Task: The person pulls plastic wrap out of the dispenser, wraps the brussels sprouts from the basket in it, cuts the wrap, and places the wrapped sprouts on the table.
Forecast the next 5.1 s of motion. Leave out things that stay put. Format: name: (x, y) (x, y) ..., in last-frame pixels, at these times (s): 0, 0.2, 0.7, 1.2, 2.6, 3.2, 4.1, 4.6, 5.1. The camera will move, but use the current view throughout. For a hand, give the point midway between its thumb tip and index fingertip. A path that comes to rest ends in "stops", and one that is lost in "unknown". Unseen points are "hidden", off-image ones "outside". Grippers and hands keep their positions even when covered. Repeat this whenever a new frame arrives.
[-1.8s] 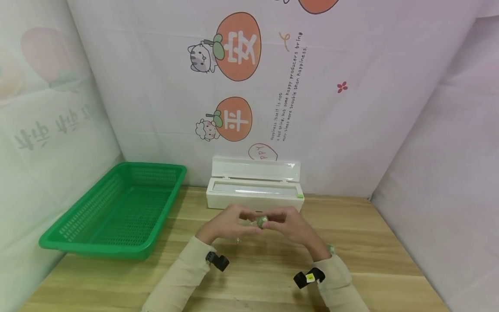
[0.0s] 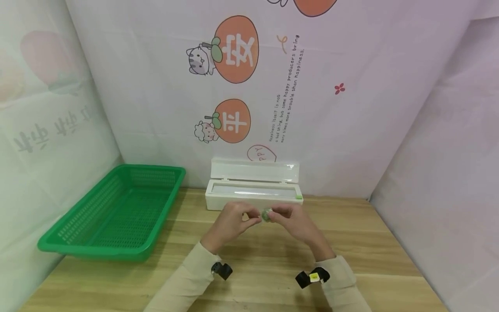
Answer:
brussels sprout in plastic wrap: (267, 215) (265, 213) (260, 213) (260, 214) (256, 218) (254, 217) (254, 218) (256, 223) (262, 217)
right hand: (271, 213) (269, 212) (265, 211) (266, 210) (274, 220) (271, 220) (271, 212) (264, 222) (267, 218)

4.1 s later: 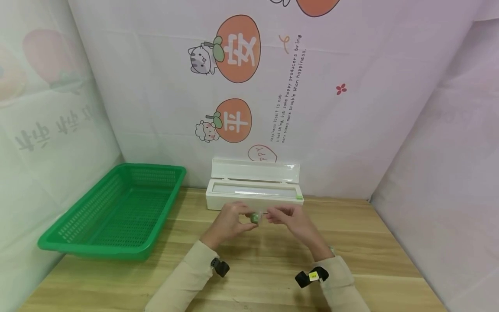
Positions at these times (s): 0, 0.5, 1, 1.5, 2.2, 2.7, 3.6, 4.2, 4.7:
brussels sprout in plastic wrap: (255, 218) (257, 223) (263, 217) (266, 217) (266, 219) (265, 222) (263, 223) (262, 221) (291, 219)
left hand: (263, 221) (267, 227) (270, 219) (266, 217) (268, 216) (268, 216) (270, 224) (269, 223) (295, 222)
right hand: (272, 212) (264, 222) (268, 218) (270, 219) (265, 222) (266, 224) (266, 226) (269, 224) (298, 222)

